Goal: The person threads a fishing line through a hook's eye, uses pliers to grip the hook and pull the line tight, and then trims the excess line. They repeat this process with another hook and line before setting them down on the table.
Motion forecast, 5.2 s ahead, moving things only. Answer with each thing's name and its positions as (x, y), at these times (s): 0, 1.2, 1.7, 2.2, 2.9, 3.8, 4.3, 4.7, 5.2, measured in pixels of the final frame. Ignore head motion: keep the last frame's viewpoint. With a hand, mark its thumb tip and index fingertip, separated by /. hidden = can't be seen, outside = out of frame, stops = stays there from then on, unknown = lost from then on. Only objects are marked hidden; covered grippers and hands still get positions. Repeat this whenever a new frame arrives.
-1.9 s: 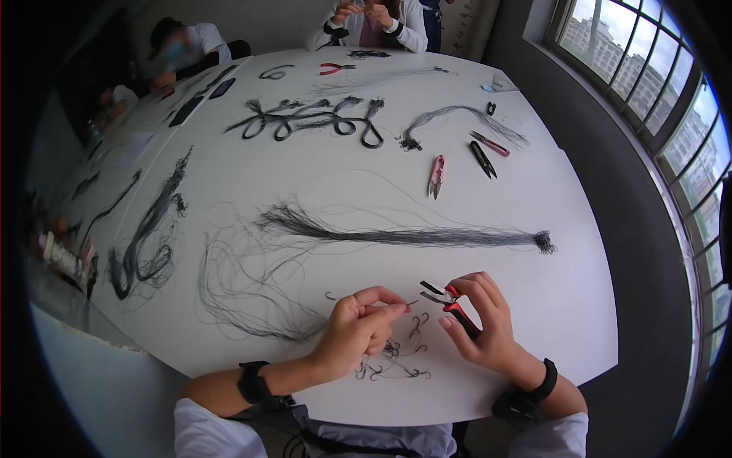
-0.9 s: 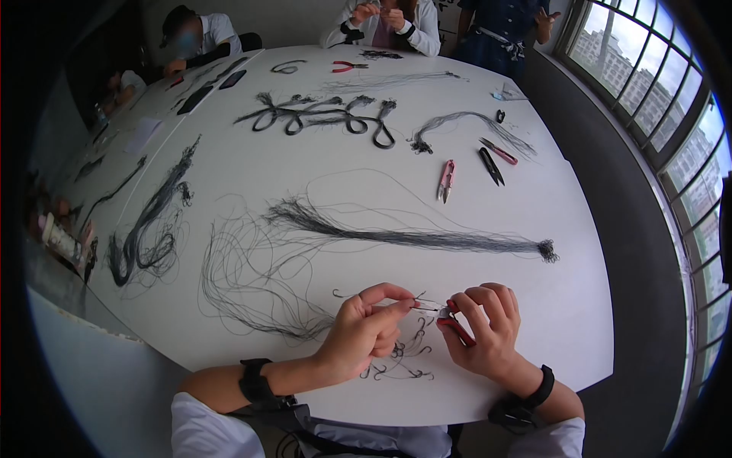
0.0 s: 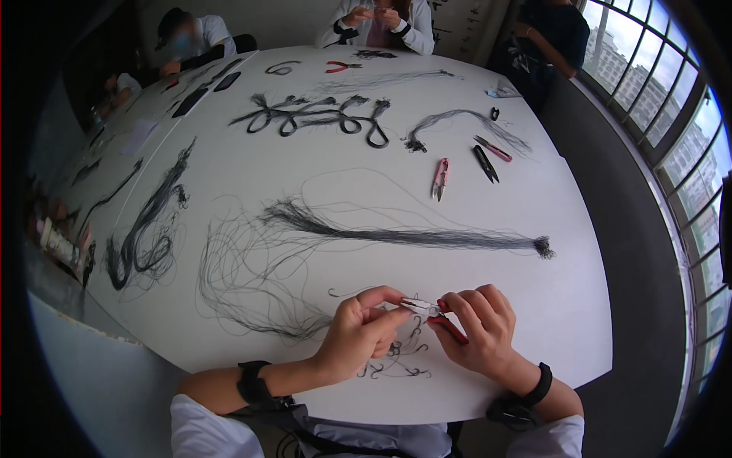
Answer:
red-handled pliers: (441, 313) (446, 307) (445, 305) (444, 301) (454, 287) (463, 283) stops
fishing hook with thin line: (411, 308) (412, 309) (411, 309) (411, 306) (415, 308) (432, 335) (439, 340) (439, 339) (440, 347)
left hand: (407, 313)/(411, 305) (405, 307)/(408, 313) (406, 305)/(404, 312) (407, 303)/(407, 311) (407, 305)/(408, 313) (425, 331)/(424, 340) (427, 339)/(434, 331) (424, 338)/(432, 338) (420, 339)/(431, 340)
right hand: (434, 320)/(446, 300) (436, 320)/(439, 310) (435, 318)/(439, 305) (438, 310)/(447, 297) (448, 299)/(450, 292) (447, 339)/(436, 349) (452, 337)/(453, 357) (446, 337)/(446, 361) (447, 342)/(460, 359)

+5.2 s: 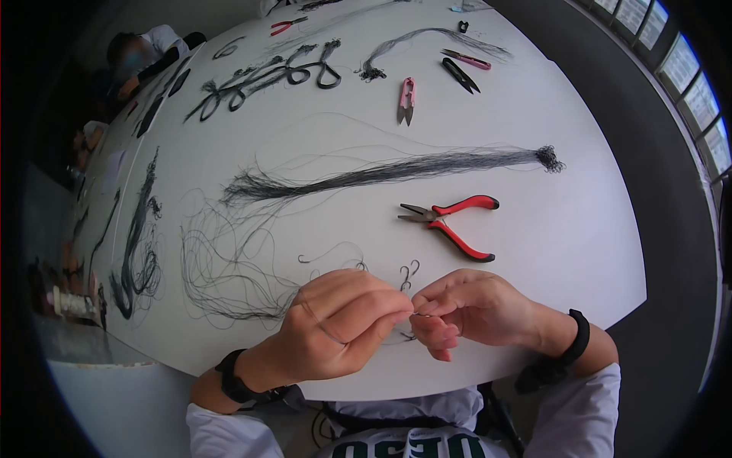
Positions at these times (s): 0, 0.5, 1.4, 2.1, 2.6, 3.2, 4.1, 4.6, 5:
red-handled pliers: (447, 220) (447, 220) (447, 220) (447, 220) (447, 220) (447, 220) (447, 220) (442, 219) (443, 245)
fishing hook with thin line: (417, 314) (411, 312) (409, 311) (485, 196) (459, 231) (403, 283) (416, 293) (397, 275) (382, 260)
left hand: (391, 306)/(401, 307) (386, 304)/(389, 306) (383, 306)/(393, 304) (269, 184)/(292, 213) (260, 207)/(250, 197) (391, 289)/(400, 281) (402, 297)/(420, 300) (385, 278)/(394, 281) (373, 262)/(384, 272)
right hand: (427, 306)/(449, 327) (427, 309)/(424, 336) (426, 307)/(427, 333) (493, 200)/(481, 216) (470, 231)/(468, 265) (414, 290)/(398, 309) (420, 285)/(417, 276) (450, 240)/(451, 212) (438, 264)/(450, 253)

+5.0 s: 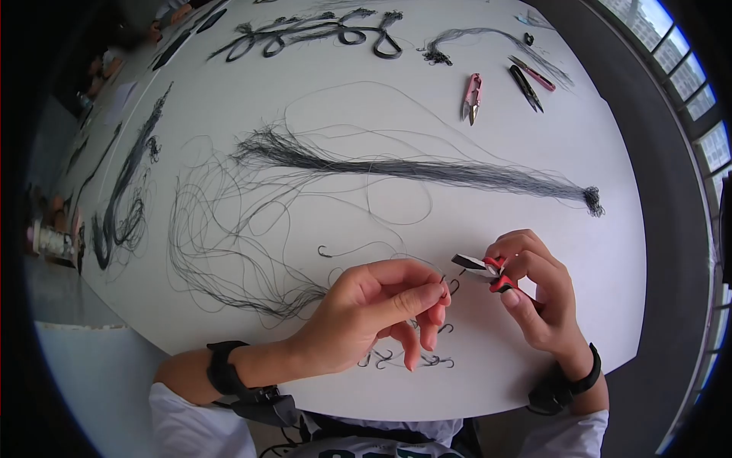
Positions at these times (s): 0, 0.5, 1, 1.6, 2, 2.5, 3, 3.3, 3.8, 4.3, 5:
red-handled pliers: (501, 276) (494, 290) (492, 294) (488, 296) (491, 294) (502, 311) (501, 304) (501, 304) (496, 298) (491, 289) (490, 293)
fishing hook with thin line: (444, 285) (447, 293) (444, 293) (440, 289) (440, 291) (452, 317) (449, 310) (448, 307) (445, 291) (437, 278) (439, 284)
left hand: (434, 286)/(441, 299) (436, 296)/(442, 302) (432, 296)/(441, 291) (428, 293)/(440, 291) (426, 289)/(440, 279) (434, 311)/(456, 321) (434, 306)/(451, 309) (435, 307)/(448, 307) (433, 293)/(444, 291) (421, 283)/(431, 270) (426, 289)/(435, 281)
right hand: (495, 298)/(508, 287) (485, 311)/(505, 297) (480, 318)/(494, 275) (480, 312)/(496, 282) (484, 316)/(492, 284) (487, 325)/(498, 288) (487, 317)/(503, 282) (489, 319)/(507, 287) (484, 321)/(501, 290) (485, 303)/(498, 278) (477, 314)/(494, 285)

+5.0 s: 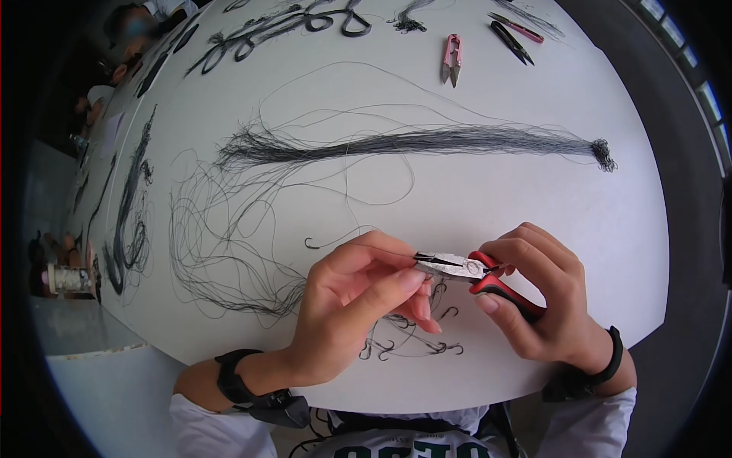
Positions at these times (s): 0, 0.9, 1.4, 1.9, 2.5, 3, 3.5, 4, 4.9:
red-handled pliers: (484, 273) (491, 276) (498, 222) (506, 220) stops
fishing hook with thin line: (421, 268) (424, 272) (424, 266) (452, 326) (458, 317) (459, 320) (459, 313) (465, 317) (458, 319)
left hand: (405, 275)/(416, 264) (407, 275)/(428, 263) (418, 269)/(415, 292) (442, 334)/(443, 363) (428, 326)/(435, 297) (430, 316)/(443, 312) (427, 316)/(433, 309) (427, 315)/(429, 308) (436, 326)/(445, 321)
right hand: (475, 297)/(491, 262) (482, 296)/(498, 264) (501, 246)/(510, 209) (468, 338)/(459, 320) (478, 315)/(473, 310) (468, 328)/(473, 307) (471, 325)/(451, 321) (488, 313)/(472, 337) (477, 313)/(479, 312)

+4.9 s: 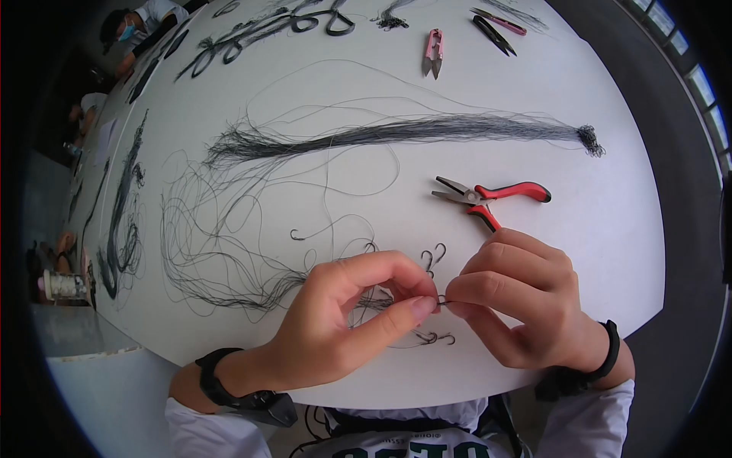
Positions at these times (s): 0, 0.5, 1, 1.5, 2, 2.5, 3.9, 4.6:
fishing hook with thin line: (444, 302) (443, 298) (452, 299) (452, 299) (443, 298) (448, 299) (489, 233) (452, 298)
left hand: (421, 309)/(430, 305) (413, 305)/(426, 299) (418, 297)/(421, 295) (417, 300)/(417, 297) (409, 298)/(424, 298) (412, 296)/(427, 294) (393, 278)/(407, 270) (413, 299)/(433, 288)
right hand: (464, 296)/(465, 293) (457, 305)/(454, 306) (466, 289)/(457, 312) (468, 290)/(467, 324) (454, 305)/(449, 324) (462, 297)/(459, 326) (508, 240)/(491, 237) (474, 301)/(464, 299)

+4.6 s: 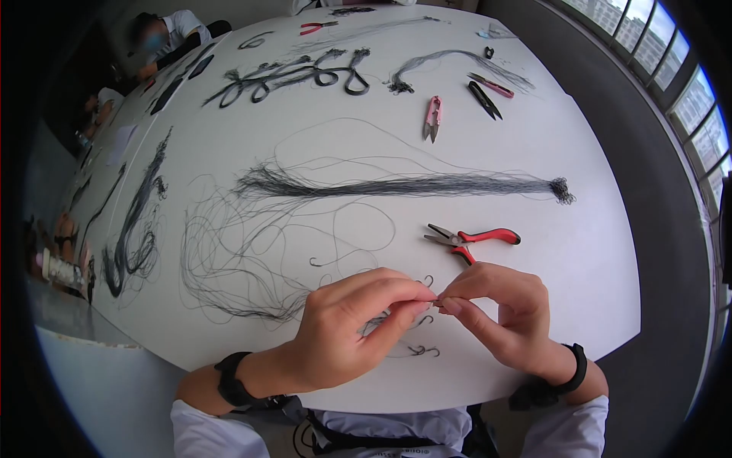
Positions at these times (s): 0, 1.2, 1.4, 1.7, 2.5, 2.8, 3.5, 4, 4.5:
fishing hook with thin line: (437, 301) (439, 307) (439, 309) (437, 310) (437, 314) (438, 314) (440, 317) (435, 317) (437, 307)
left hand: (410, 302)/(424, 293) (412, 305)/(424, 299) (410, 306)/(426, 303) (408, 310)/(426, 306) (409, 312)/(424, 309) (409, 313)/(425, 310) (416, 318)/(426, 311) (415, 320)/(424, 310) (416, 313)/(420, 307)
right hand: (452, 305)/(445, 302) (455, 311)/(449, 308) (461, 311)/(454, 312) (458, 312)/(449, 314) (455, 315)/(449, 320) (454, 316)/(449, 316) (447, 319)/(448, 324) (444, 319)/(439, 332) (448, 307)/(439, 324)

